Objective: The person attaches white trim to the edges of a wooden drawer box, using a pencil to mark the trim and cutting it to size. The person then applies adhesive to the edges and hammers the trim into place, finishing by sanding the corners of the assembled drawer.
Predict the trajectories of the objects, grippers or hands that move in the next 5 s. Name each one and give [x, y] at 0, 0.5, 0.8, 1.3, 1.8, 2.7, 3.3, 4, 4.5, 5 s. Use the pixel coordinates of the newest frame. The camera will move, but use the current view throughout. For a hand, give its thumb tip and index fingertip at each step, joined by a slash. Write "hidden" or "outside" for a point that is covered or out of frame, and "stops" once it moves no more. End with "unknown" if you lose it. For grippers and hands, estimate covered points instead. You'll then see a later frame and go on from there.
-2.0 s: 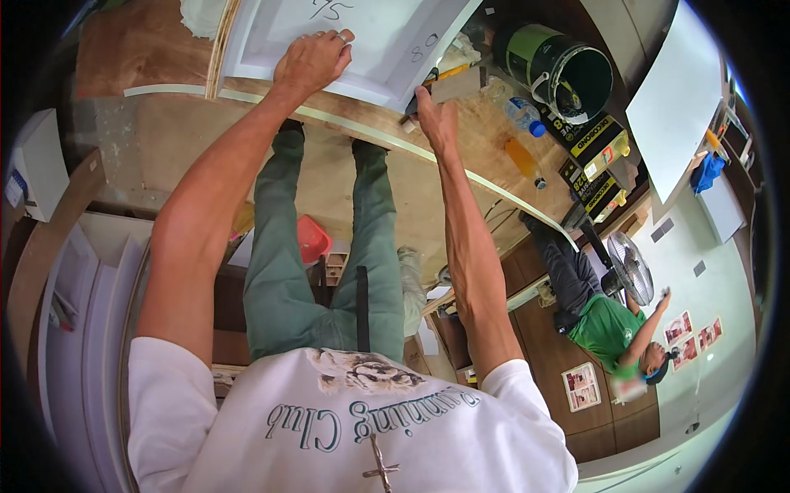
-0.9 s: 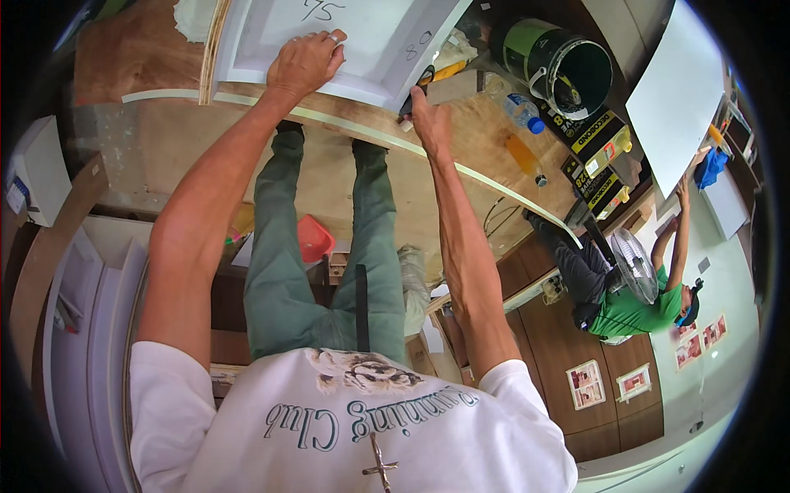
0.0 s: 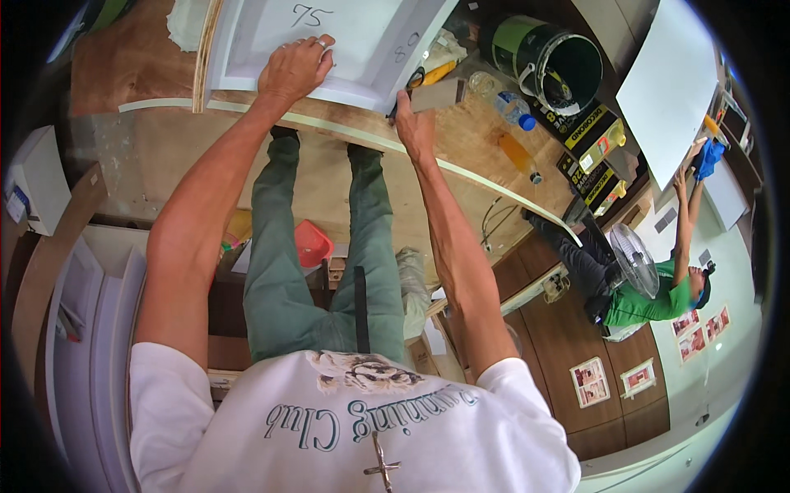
white wooden drawer box marked 75: [318, 31] [315, 28] [315, 26] [308, 22] [299, 16] [320, 16] [332, 12] [278, 45] [270, 38] [307, 18]
flat tan and dark grey sanding block: [436, 95] [409, 108] [405, 111] [393, 108] [394, 116] [456, 107] [457, 111] stops
left hand: [329, 54]/[330, 44] [326, 54]/[326, 43] [324, 54]/[324, 44] [318, 52]/[319, 45] [313, 51]/[314, 42] [323, 54]/[322, 44] [237, 23]/[207, 3] [158, 86]/[146, 59] outside outside
right hand: [402, 94]/[399, 103] [399, 115]/[396, 111] [388, 117]/[387, 116] [383, 116]/[388, 117] [407, 137]/[410, 124] [446, 131]/[457, 122] [424, 22]/[444, 23] [373, 83]/[395, 72] [284, 120]/[317, 119] [288, 105]/[301, 107]

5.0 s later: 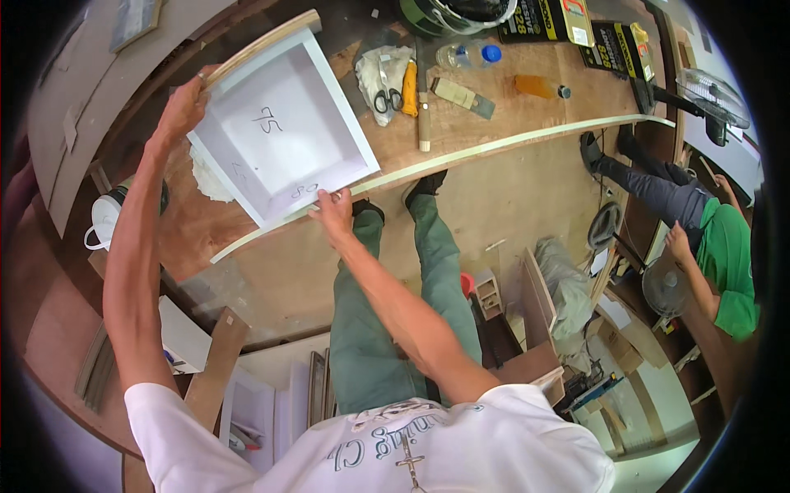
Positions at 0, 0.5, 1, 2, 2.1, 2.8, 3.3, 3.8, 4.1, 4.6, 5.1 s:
flat tan and dark grey sanding block: [463, 97] [463, 97] [458, 95] [434, 224] [421, 224] [421, 205] [408, 227] [436, 200] [451, 214] [438, 230] [445, 227]
left hand: [206, 94]/[219, 66] [269, 107]/[268, 78] [365, 165]/[335, 147] [430, 233]/[422, 228] [415, 235]/[410, 235] [380, 183]/[381, 168] [370, 164]/[369, 160] [362, 155]/[368, 157] [366, 158]/[370, 158] [374, 155]/[373, 157] [376, 153]/[383, 151]
right hand: [323, 190]/[337, 184] [379, 171]/[378, 168] [462, 106]/[468, 89] [439, 226]/[437, 222] [431, 230]/[425, 221] [410, 217]/[415, 203] [405, 226]/[409, 212] [433, 211]/[440, 191] [443, 227]/[463, 206] [430, 239]/[452, 226] [435, 234]/[451, 222]

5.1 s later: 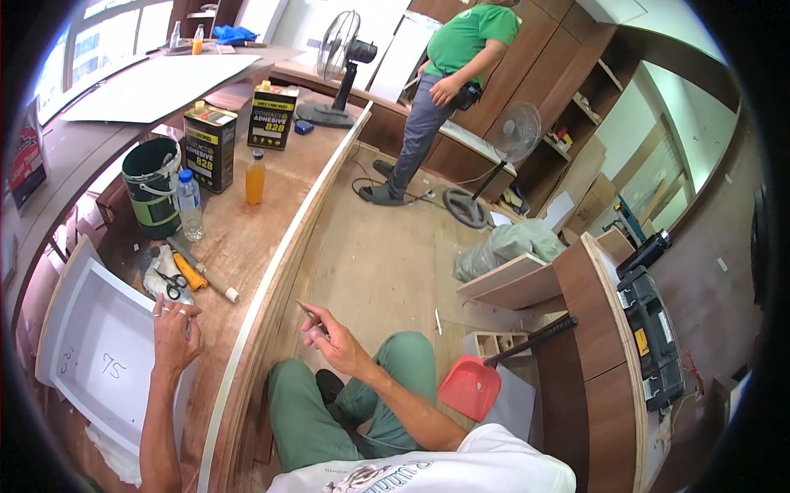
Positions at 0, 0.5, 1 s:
flat tan and dark grey sanding block: [312, 318] [249, 332] [220, 322]
left hand: [192, 320]/[195, 313] [181, 309]/[183, 294] [192, 311]/[188, 292]
right hand: [312, 331]/[305, 305] [251, 334]/[244, 325] [222, 326]/[216, 317]

